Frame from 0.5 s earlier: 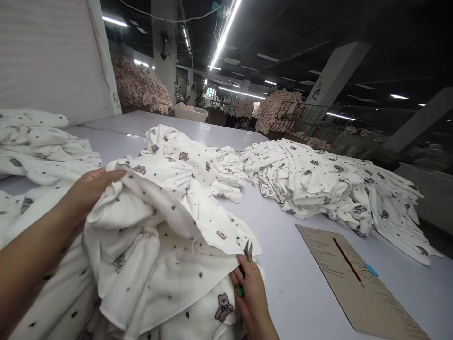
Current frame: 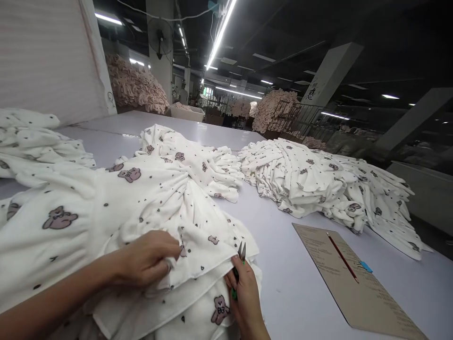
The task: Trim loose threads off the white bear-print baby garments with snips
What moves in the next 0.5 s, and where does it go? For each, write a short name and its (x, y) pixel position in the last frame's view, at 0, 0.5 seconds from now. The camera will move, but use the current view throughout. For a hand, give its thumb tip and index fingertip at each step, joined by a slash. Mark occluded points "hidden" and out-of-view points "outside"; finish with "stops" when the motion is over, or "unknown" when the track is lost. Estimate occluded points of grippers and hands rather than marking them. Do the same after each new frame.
left hand: (168, 261)/(170, 268) (178, 247)/(164, 263)

